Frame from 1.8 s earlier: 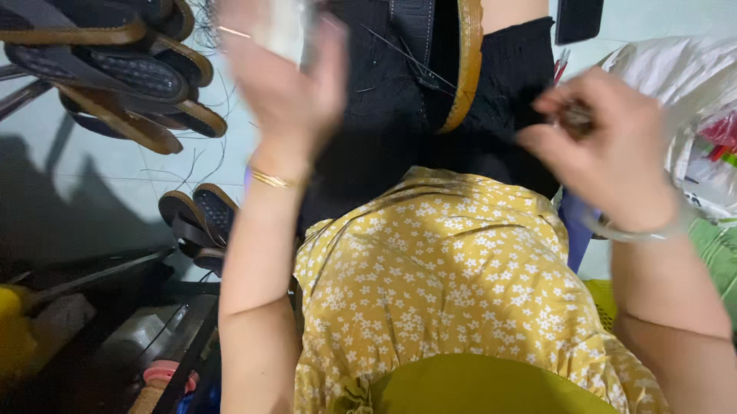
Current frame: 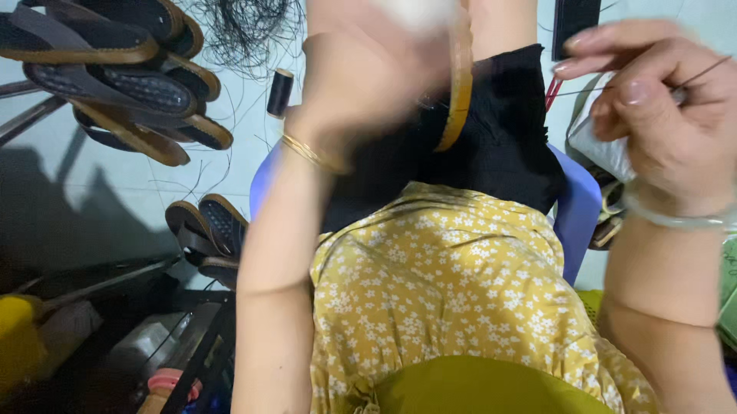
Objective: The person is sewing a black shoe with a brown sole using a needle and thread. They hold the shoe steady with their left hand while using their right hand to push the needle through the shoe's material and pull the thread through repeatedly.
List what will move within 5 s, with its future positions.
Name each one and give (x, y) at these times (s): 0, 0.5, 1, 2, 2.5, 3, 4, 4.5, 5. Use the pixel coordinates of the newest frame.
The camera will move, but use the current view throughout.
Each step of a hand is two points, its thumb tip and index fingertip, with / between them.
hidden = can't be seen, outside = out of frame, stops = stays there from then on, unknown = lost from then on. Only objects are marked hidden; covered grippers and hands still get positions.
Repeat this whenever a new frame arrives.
black sandal with brown sole: (451, 69) (452, 39) (442, 43) (456, 29) (447, 38) (432, 51) stops
wooden-handled needle awl: (677, 94) hidden hidden hidden hidden (691, 125) (580, 136) (659, 147) (539, 98)
black sewing thread: (587, 91) hidden hidden hidden (680, 58) (361, 104) (531, 118) (417, 102) (429, 116)
left hand: (395, 55)/(379, 66) (501, 122)/(460, 120) (485, 124)/(441, 133) (512, 112)/(465, 123) (489, 124)/(460, 127) (51, 146)/(55, 153) (546, 143)/(535, 136) (530, 176)/(506, 175) (402, 126)/(384, 126)

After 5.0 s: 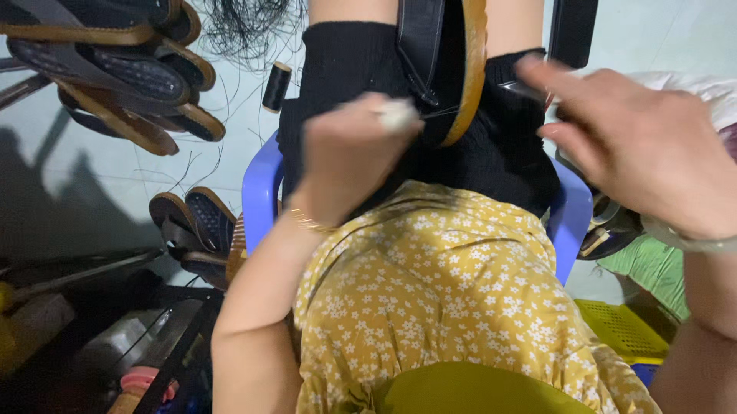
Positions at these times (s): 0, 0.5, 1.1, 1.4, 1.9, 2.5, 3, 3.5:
wooden-handled needle awl: (550, 101) hidden hidden hidden (504, 113) hidden hidden (525, 115)
black sewing thread: (435, 114) (373, 101) (373, 101) (373, 101) (465, 108) hidden hidden (422, 86)
left hand: (408, 122)/(389, 122) (469, 163)/(433, 153) (454, 138)/(449, 150) (451, 133)/(444, 148) (459, 162)/(452, 158) (455, 155)/(464, 86) (438, 92)/(486, 75) (419, 121)/(388, 132)
right hand: (555, 130)/(537, 72) (537, 141)/(498, 96) (522, 125)/(467, 83) (495, 124)/(462, 80) (511, 127)/(490, 80) (528, 144)/(487, 97) (567, 211)/(549, 147) (484, 105)/(494, 122)

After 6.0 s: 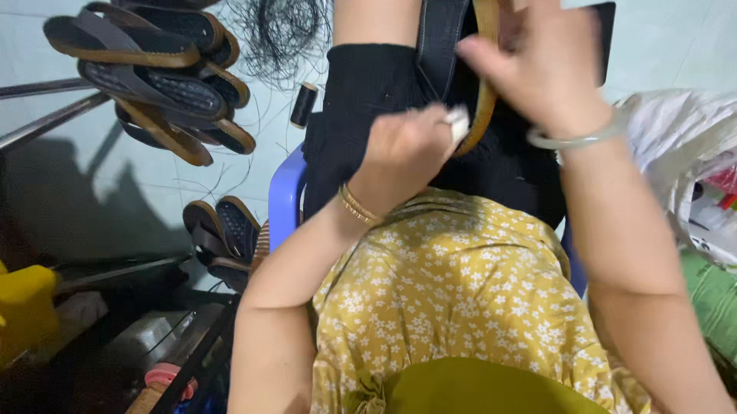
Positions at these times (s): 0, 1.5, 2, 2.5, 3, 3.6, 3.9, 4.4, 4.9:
black sandal with brown sole: (458, 63) (460, 96) (473, 88) (474, 86) (475, 85) (462, 96) stops
wooden-handled needle awl: hidden (555, 142) (523, 164) hidden hidden (509, 154) (501, 156) (545, 169) (595, 183)
black sewing thread: hidden (379, 155) hidden hidden hidden hidden (455, 149) (438, 133) (419, 117)
left hand: (450, 125)/(441, 135) (133, 127)/(126, 129) (472, 182)/(450, 131) (470, 177)/(446, 127) (469, 174)/(458, 114) (480, 204)/(478, 193) (456, 166)/(458, 144) (481, 157)/(494, 128) (372, 96)/(360, 94)
right hand: (483, 47)/(513, 32) (550, 166)/(543, 137) (530, 184)/(508, 148) (526, 179)/(504, 146) (493, 162)/(491, 154) (506, 169)/(504, 143) (497, 163)/(490, 133) (625, 197)/(572, 171) (567, 189)/(560, 195)

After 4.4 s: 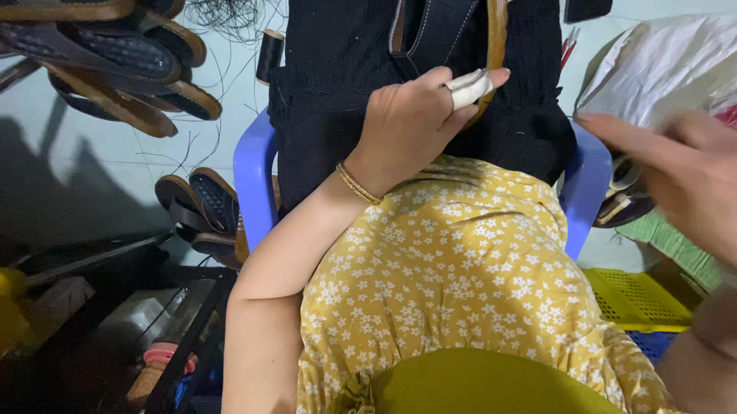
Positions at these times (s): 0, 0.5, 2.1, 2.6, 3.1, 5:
wooden-handled needle awl: (549, 128) (607, 143) (546, 118) (537, 126) (615, 28) hidden
black sewing thread: (422, 92) (398, 73) hidden hidden (474, 52) (438, 91)
left hand: (473, 117)/(489, 81) (338, 50)/(322, 49) unknown
right hand: (638, 155)/(579, 127) (574, 151)/(565, 158) (499, 107)/(510, 128) (532, 103)/(535, 143) (564, 9)/(570, 21) unknown

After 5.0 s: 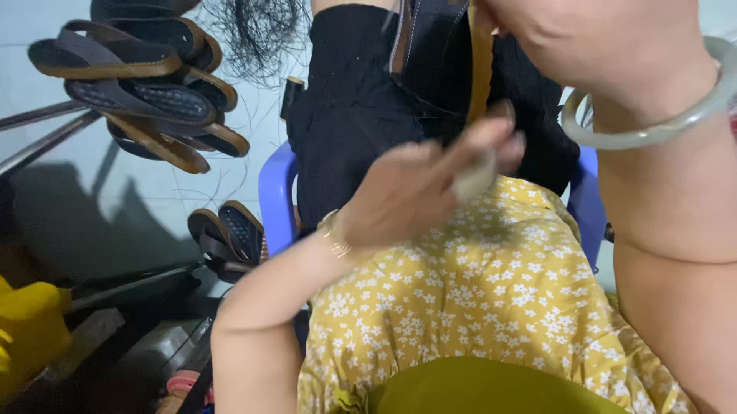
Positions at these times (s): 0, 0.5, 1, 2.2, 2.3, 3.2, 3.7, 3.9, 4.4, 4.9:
black sandal with brown sole: hidden hidden (441, 69) (455, 55) (455, 57) (451, 62) (441, 69) (441, 69) (442, 67) (427, 71)
black sewing thread: (432, 106) (400, 115) (378, 122) (326, 138) (326, 138) hidden hidden (450, 127) (438, 124) (424, 121)
left hand: (433, 160)/(457, 132) (444, 175)/(454, 159) (283, 141)/(277, 135) (463, 171)/(434, 108) (463, 170)/(436, 106) (462, 175)/(440, 111) (443, 152)/(447, 139) (444, 156)/(425, 164) (462, 138)/(484, 105) (405, 113)/(423, 96)

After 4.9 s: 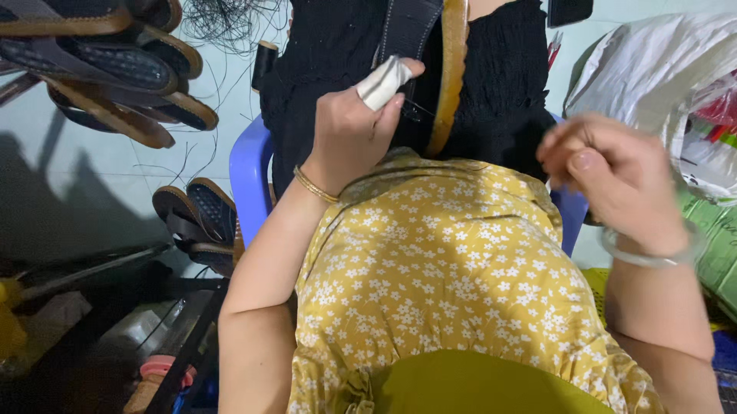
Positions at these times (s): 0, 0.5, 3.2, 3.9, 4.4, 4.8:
wooden-handled needle awl: hidden (514, 154) (551, 133) (628, 140) (680, 134) (714, 48)
black sewing thread: (419, 108) (441, 106) hidden (564, 113) (626, 101) (369, 106)
left hand: (398, 98)/(419, 81) (421, 90)/(442, 62) (420, 137)/(412, 129) (462, 137)/(447, 106) (483, 150)/(503, 121) (187, 83)/(192, 65)
right hand: (565, 155)/(549, 171) (518, 120)/(521, 144) (570, 81)/(573, 113) (650, 86)/(646, 118) (628, 121)/(652, 96) (606, 111)/(607, 56)

